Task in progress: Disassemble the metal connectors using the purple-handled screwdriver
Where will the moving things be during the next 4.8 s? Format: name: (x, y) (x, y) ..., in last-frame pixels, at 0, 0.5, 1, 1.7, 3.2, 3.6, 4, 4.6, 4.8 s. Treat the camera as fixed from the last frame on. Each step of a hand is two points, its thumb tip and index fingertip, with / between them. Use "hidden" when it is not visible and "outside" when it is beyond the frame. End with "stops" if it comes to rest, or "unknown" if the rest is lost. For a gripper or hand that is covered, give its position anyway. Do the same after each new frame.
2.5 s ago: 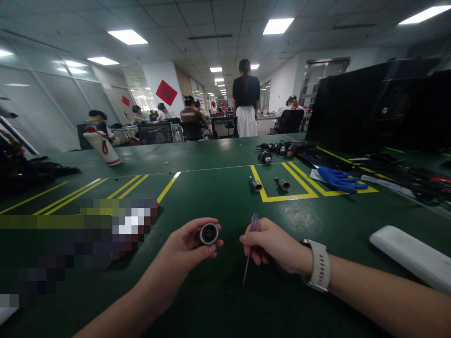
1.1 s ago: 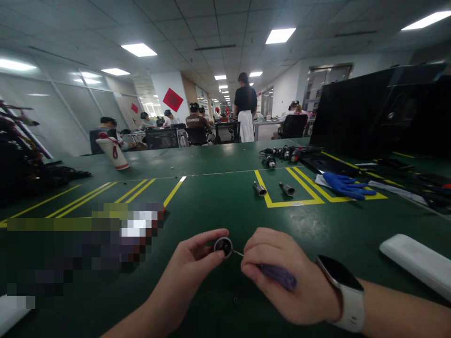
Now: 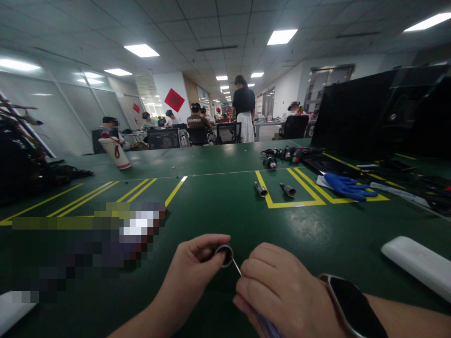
purple-handled screwdriver: (258, 314) (264, 260) (256, 262) (255, 248) (262, 289) (260, 300) (255, 311) (259, 313) (259, 307)
cylindrical metal connector: (223, 255) (221, 246) (222, 249) (223, 248) (223, 250) (223, 253) (223, 253) (222, 251) (220, 248)
left hand: (232, 255)/(234, 240) (227, 246)/(229, 231) (227, 248)/(229, 234) (228, 251)/(228, 234) (228, 252)/(227, 238) (228, 254)/(227, 241) (228, 256)/(227, 245) (227, 250)/(226, 243) (226, 245)/(224, 239)
right hand: (234, 297)/(242, 300) (244, 270)/(253, 288) (238, 276)/(247, 291) (240, 249)/(246, 266) (242, 286)/(236, 290) (240, 293)/(233, 295) (235, 291)/(231, 297) (248, 295)/(240, 301) (249, 297)/(241, 305)

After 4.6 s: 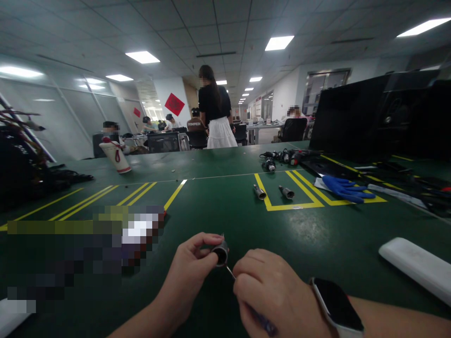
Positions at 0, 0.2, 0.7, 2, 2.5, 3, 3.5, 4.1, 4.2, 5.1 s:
purple-handled screwdriver: (256, 315) (256, 309) (269, 215) (294, 184) (272, 224) (259, 266) (271, 246) (285, 245) (285, 246) (278, 259)
cylindrical metal connector: (220, 253) (218, 251) (225, 216) (274, 187) (270, 191) stops
cylindrical metal connector: (287, 192) (287, 192) (287, 192) (286, 195) (265, 237) (247, 270) (251, 270) (243, 253) (237, 246) (229, 238)
left hand: (225, 253)/(224, 246) (225, 248)/(223, 242) (226, 217)/(226, 210) (275, 191)/(278, 184) (264, 242)/(275, 219) (246, 283)/(256, 243) (247, 280)/(262, 260) (235, 257)/(252, 248) (231, 249)/(244, 237) (233, 243)/(233, 225)
right hand: (246, 298)/(238, 304) (246, 299)/(239, 308) (261, 215)/(256, 212) (284, 198)/(285, 194) (277, 240)/(265, 229) (260, 286)/(239, 262) (264, 253)/(257, 244) (268, 238)/(271, 249) (269, 237)/(272, 250) (262, 251)/(267, 267)

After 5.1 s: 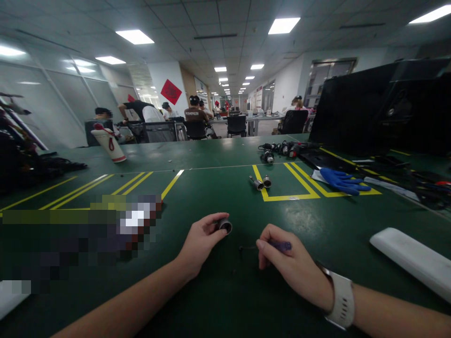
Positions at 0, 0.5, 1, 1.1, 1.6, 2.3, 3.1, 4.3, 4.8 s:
purple-handled screwdriver: (272, 246) (271, 248) (273, 242) (270, 238) (277, 241) (260, 271) (273, 266) (267, 243) (274, 259)
cylindrical metal connector: (225, 226) (233, 236) (228, 227) (230, 228) (227, 227) (227, 234) (228, 250) (231, 245) (228, 240)
left hand: (228, 232)/(229, 214) (228, 242)/(245, 229) (229, 229)/(232, 214) (231, 230)/(233, 216) (228, 231)/(229, 214) (231, 235)/(231, 225) (235, 251)/(234, 241) (233, 249)/(235, 232) (234, 242)/(233, 227)
right hand: (256, 239)/(261, 254) (256, 244)/(261, 257) (257, 238)/(262, 252) (255, 236)/(258, 249) (260, 236)/(259, 248) (248, 267)/(241, 268) (254, 259)/(262, 282) (251, 234)/(258, 245) (258, 253)/(252, 261)

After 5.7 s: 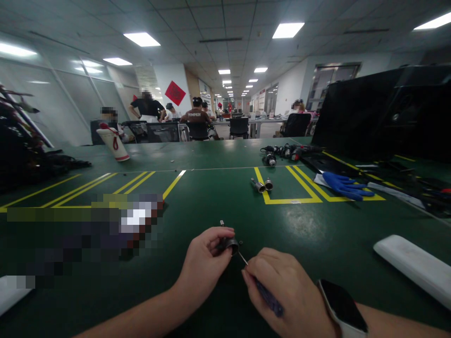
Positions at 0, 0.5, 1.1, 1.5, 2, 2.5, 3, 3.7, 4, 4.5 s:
purple-handled screwdriver: (261, 287) (265, 289) (263, 296) (263, 294) (244, 262) (270, 259) (264, 286) (270, 235) (269, 236) (273, 230)
cylindrical metal connector: (230, 246) (230, 244) (230, 245) (231, 245) (227, 243) (227, 241) (228, 244) (226, 235) stops
left hand: (235, 250)/(237, 237) (234, 246)/(235, 230) (235, 247)/(235, 231) (236, 246)/(235, 232) (232, 242)/(232, 229) (232, 242)/(233, 227) (232, 242)/(234, 229) (228, 239)/(228, 222) (228, 241)/(229, 223) (231, 238)/(233, 224)
right hand: (250, 273)/(246, 286) (252, 277)/(245, 283) (250, 280)/(242, 286) (250, 279)/(243, 289) (249, 282)/(241, 288) (255, 256)/(249, 262) (251, 275)/(242, 279) (255, 229)/(258, 240) (256, 232)/(261, 243) (264, 221)/(266, 233)

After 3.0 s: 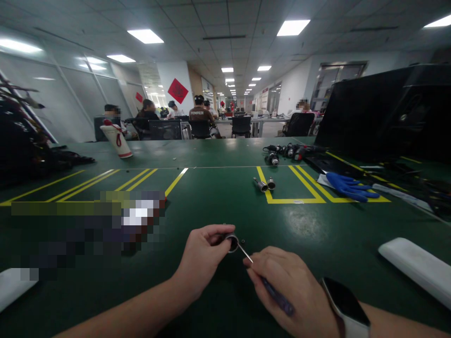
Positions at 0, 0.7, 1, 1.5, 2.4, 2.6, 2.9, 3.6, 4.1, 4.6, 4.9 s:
purple-handled screwdriver: (268, 285) (273, 234) (272, 235) (277, 230) (270, 261) (270, 269) (270, 270) (254, 188) (253, 200) (252, 203) (253, 200)
cylindrical metal connector: (231, 242) (228, 233) (229, 234) (232, 234) (231, 241) (230, 242) (229, 240) (228, 189) (225, 195) stops
left hand: (235, 241)/(237, 228) (231, 238)/(231, 220) (231, 239)/(232, 222) (234, 237)/(236, 223) (234, 238)/(240, 226) (233, 238)/(241, 228) (231, 235)/(237, 225) (236, 193)/(232, 186) (233, 200)/(231, 197) stops
right hand: (255, 274)/(245, 278) (259, 228)/(261, 240) (259, 231)/(264, 243) (268, 220)/(270, 232) (255, 258)/(248, 264) (256, 265)/(246, 269) (256, 266)/(246, 270) (253, 180)/(255, 187) (242, 196)/(243, 199) stops

